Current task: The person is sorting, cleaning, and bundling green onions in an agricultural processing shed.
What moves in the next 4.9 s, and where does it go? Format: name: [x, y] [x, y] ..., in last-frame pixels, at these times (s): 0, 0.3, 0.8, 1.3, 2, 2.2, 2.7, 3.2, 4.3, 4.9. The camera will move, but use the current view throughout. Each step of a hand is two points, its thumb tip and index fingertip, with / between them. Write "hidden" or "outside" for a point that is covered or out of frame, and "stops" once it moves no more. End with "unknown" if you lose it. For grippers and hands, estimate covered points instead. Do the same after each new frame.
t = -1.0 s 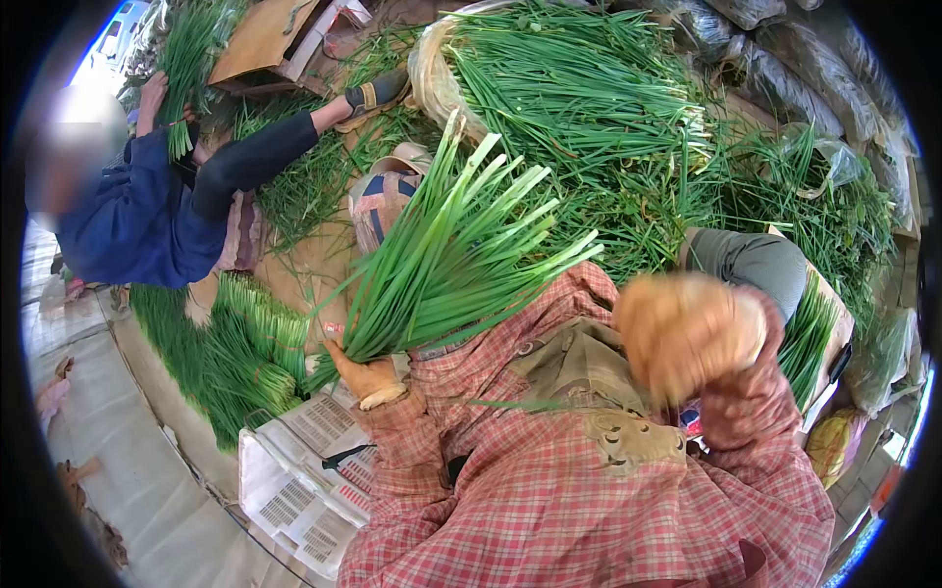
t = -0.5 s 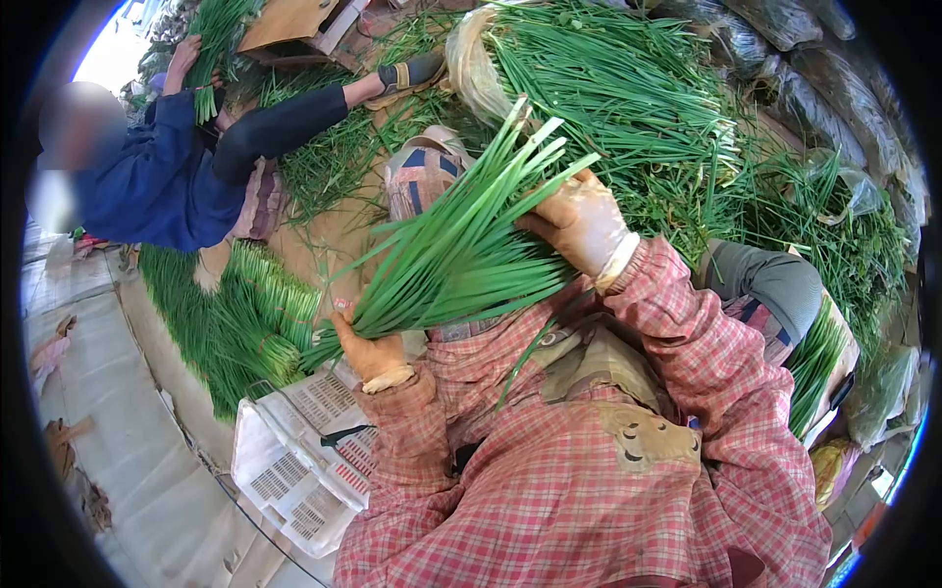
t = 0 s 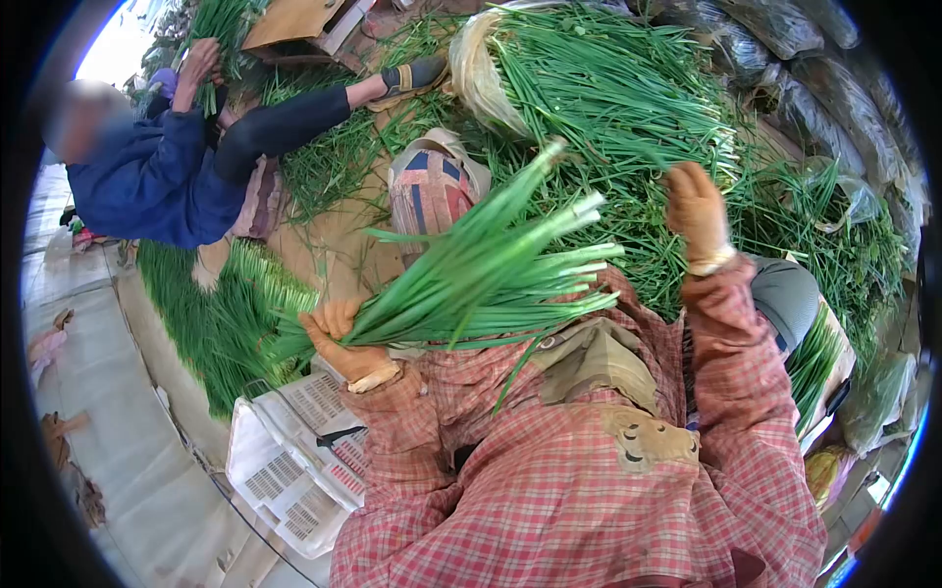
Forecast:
bunch of green onions: [464, 279] [428, 322] [401, 313] [329, 138] [801, 224] [781, 256] [729, 250] [692, 249] [642, 257] [648, 257]
left hand: [302, 309]/[327, 333] [275, 311]/[312, 343] [206, 322]/[256, 348] unknown
right hand: [663, 184]/[664, 179] [623, 225]/[619, 170] [644, 137]/[628, 145] [697, 204]/[726, 177] [776, 286]/[760, 242] [747, 341]/[740, 287] [711, 299]/[728, 246] [678, 307]/[716, 243] [655, 314]/[683, 252] [658, 311]/[680, 252]

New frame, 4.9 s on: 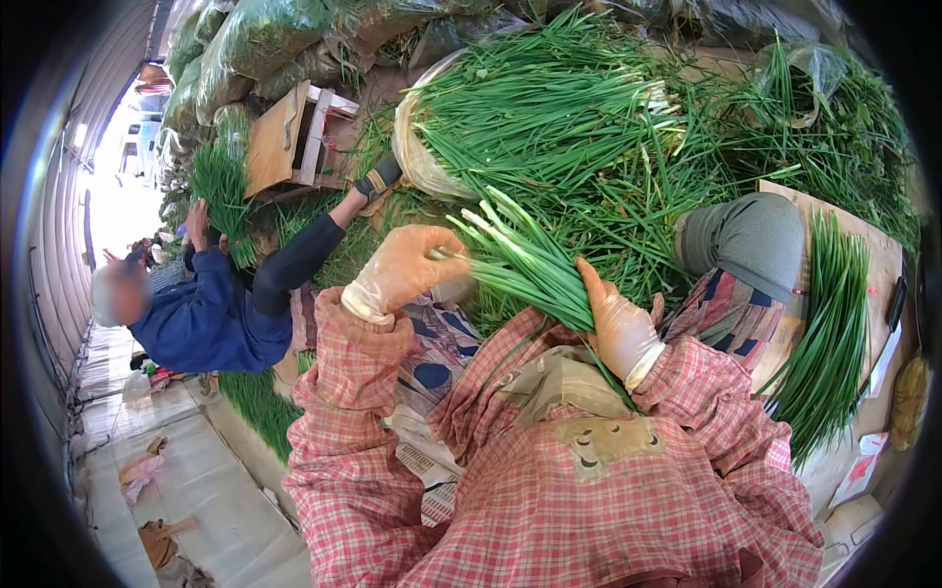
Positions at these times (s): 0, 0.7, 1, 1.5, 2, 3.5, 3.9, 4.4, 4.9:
bunch of green onions: [548, 282] [535, 285] [541, 286] [536, 290] [591, 262] [586, 280] [556, 292] [585, 329] [455, 163]
left hand: [463, 263]/[458, 259] [456, 232]/[454, 235] [344, 215]/[347, 239] [466, 260]/[461, 257] [411, 248]/[416, 235] [479, 264]/[507, 203] [519, 223]/[553, 188] [529, 249]/[570, 202] [309, 242]/[319, 238]
right hand: [601, 321]/[589, 259] [593, 316]/[579, 268] [595, 335]/[584, 271] [588, 340]/[576, 276] [608, 338]/[585, 314] [591, 360]/[573, 336] [689, 312]/[680, 261] [475, 165]/[453, 130] [775, 50]/[715, 33]

